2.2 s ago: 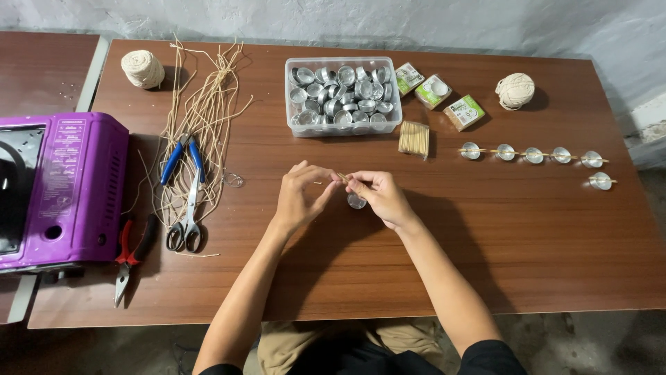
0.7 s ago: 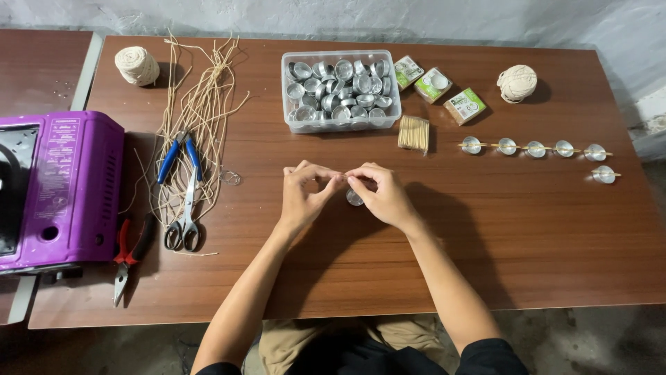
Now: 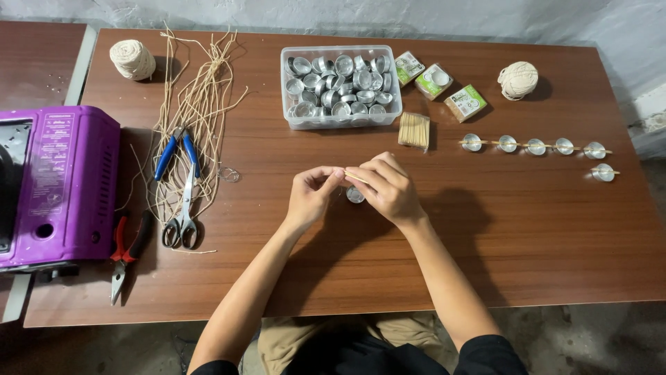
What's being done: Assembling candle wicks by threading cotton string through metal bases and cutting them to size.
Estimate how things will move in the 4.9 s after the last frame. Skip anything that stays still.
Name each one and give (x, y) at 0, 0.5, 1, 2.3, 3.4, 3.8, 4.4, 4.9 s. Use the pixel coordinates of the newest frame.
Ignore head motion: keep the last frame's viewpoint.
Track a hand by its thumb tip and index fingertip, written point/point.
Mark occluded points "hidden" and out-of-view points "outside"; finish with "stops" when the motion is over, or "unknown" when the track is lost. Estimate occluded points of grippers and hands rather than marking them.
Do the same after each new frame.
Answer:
thin wooden toothpick wick holder: (352, 177) (350, 172) (342, 172) (351, 182) (353, 182) (344, 175) (344, 172) (347, 164)
left hand: (346, 171)/(350, 172) (342, 170)/(347, 169) (340, 175)/(340, 169) (352, 187)/(352, 183) (352, 185)/(352, 186) (346, 179)/(345, 179) (340, 175)/(339, 170) (342, 168)/(344, 165)
right hand: (348, 174)/(347, 172) (348, 174)/(343, 169) (352, 173)/(347, 170) (354, 182)/(364, 196) (354, 182)/(360, 196) (351, 177)/(345, 176) (351, 176)/(347, 172) (350, 173)/(347, 168)

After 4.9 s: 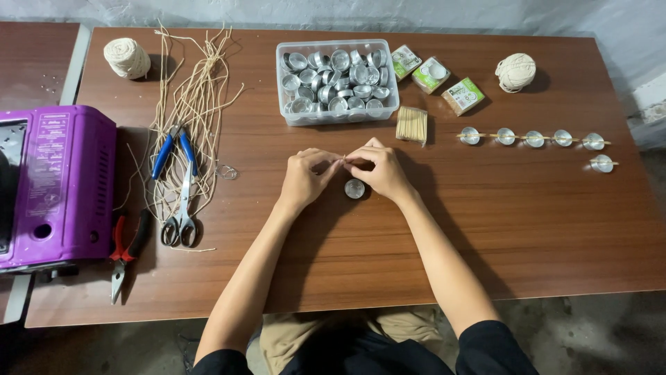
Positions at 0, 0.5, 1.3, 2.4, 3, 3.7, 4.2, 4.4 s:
thin wooden toothpick wick holder: (344, 158) (343, 161) (344, 166) (341, 169) stops
left hand: (340, 163)/(341, 160) (342, 163)/(343, 161) (343, 168)/(343, 166) (336, 167)/(335, 170) (332, 167)/(331, 171) (332, 168)/(329, 171) (334, 171)/(333, 172) (335, 170)/(337, 170)

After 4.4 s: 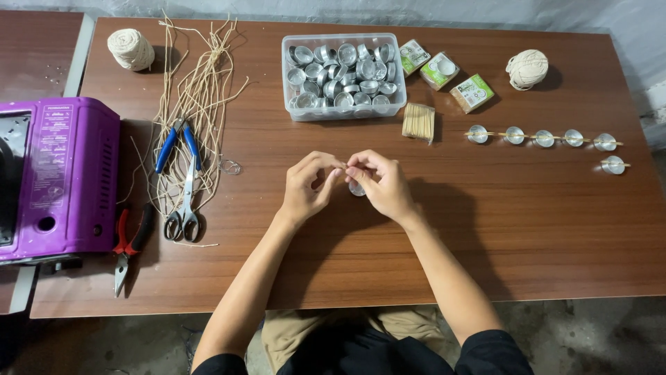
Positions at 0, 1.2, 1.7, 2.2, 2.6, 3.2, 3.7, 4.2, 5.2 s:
thin wooden toothpick wick holder: (344, 170) (348, 180) (345, 160) (347, 170) (346, 186) (349, 159) (350, 179) stops
left hand: (340, 167)/(342, 167) (340, 175)/(330, 180) (342, 171)/(337, 169) (339, 167)/(339, 168) (343, 178)/(335, 177) (345, 172)/(341, 169) (345, 175)/(345, 174) (345, 180)/(338, 179) (352, 178)/(349, 181)
right hand: (347, 168)/(345, 169) (357, 177)/(353, 177) (354, 162)/(353, 164) (354, 166)/(349, 173) (355, 184)/(355, 187) (359, 160)/(357, 163) (355, 173)/(355, 181) stops

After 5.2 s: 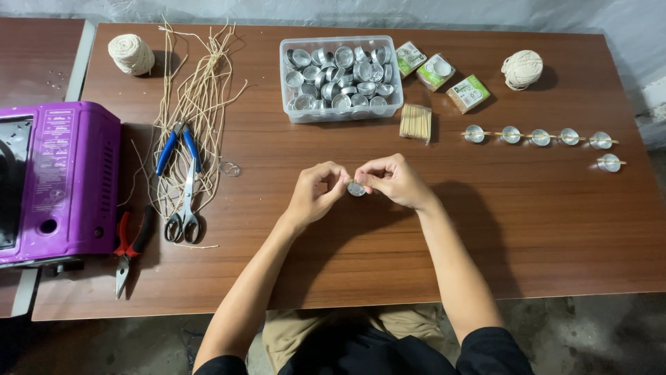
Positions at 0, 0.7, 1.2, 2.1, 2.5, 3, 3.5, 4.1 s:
thin wooden toothpick wick holder: (351, 180) (347, 183) (345, 179) (338, 175) (340, 166) (342, 164) (342, 163) (342, 171)
left hand: (350, 178)/(348, 182) (342, 191)/(334, 185) (336, 180)/(327, 186) (328, 174)/(323, 177) (330, 166)/(326, 163) (329, 165)/(321, 148) (329, 167)/(320, 141) (330, 173)/(329, 169)
right hand: (353, 176)/(353, 182) (355, 190)/(346, 188) (355, 178)/(346, 173) (346, 176)/(343, 172) (347, 166)/(345, 166) (351, 162)/(352, 161) (350, 162)/(351, 158) (350, 169)/(347, 167)

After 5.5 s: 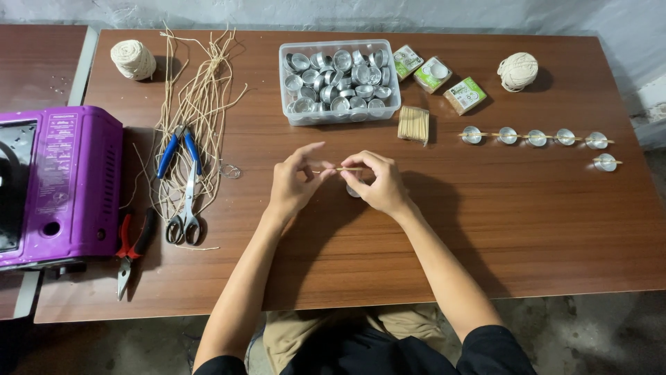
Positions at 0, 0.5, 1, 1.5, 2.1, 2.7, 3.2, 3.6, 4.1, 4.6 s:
thin wooden toothpick wick holder: (348, 169) (346, 168) (339, 169) (301, 135) (334, 148) (350, 163) (351, 166) (357, 167) stops
short piece of cotton wick: (316, 172) (316, 172) (316, 172) (312, 172) hidden hidden hidden (368, 160) (372, 163) hidden
left hand: (331, 174)/(323, 144) (334, 172)/(327, 152) (331, 174)/(317, 158) (285, 142)/(273, 133) (319, 155)/(308, 144) (335, 166)/(327, 154) (333, 168)/(327, 157) (341, 173)/(333, 160) stops
right hand: (342, 171)/(342, 166) (344, 170)/(345, 167) (344, 168)/(345, 165) (318, 176)/(318, 166) (360, 157)/(362, 142) (366, 165)/(370, 151) (366, 166)/(364, 166) (371, 164)/(372, 162) (369, 169)/(375, 162) (368, 166)/(365, 167)

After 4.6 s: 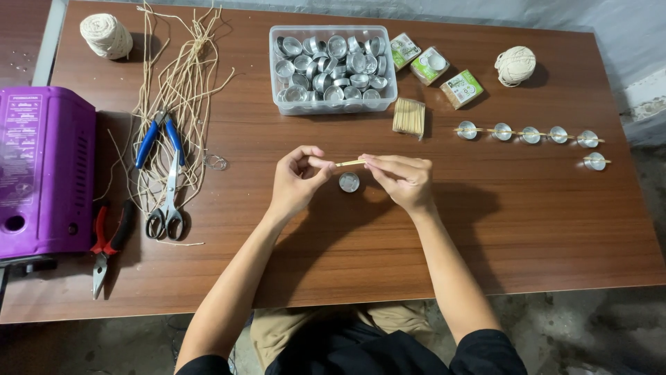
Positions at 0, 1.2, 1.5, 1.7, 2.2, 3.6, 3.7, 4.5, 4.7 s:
thin wooden toothpick wick holder: (351, 162) (351, 157) (355, 158) (353, 164) (354, 161) (346, 177) stops
left hand: (332, 170)/(324, 157) (334, 167)/(317, 164) (343, 179)/(329, 173) (340, 170)/(337, 158) (345, 177)/(346, 168) (347, 181)/(350, 175) (348, 184)/(351, 176) (345, 184)/(345, 178) (345, 182)/(344, 176)
right hand: (364, 162)/(361, 164) (359, 155)/(363, 151) (359, 157)/(360, 152) (355, 160)/(357, 155) (354, 161)/(355, 158) (348, 175)/(351, 176) stops

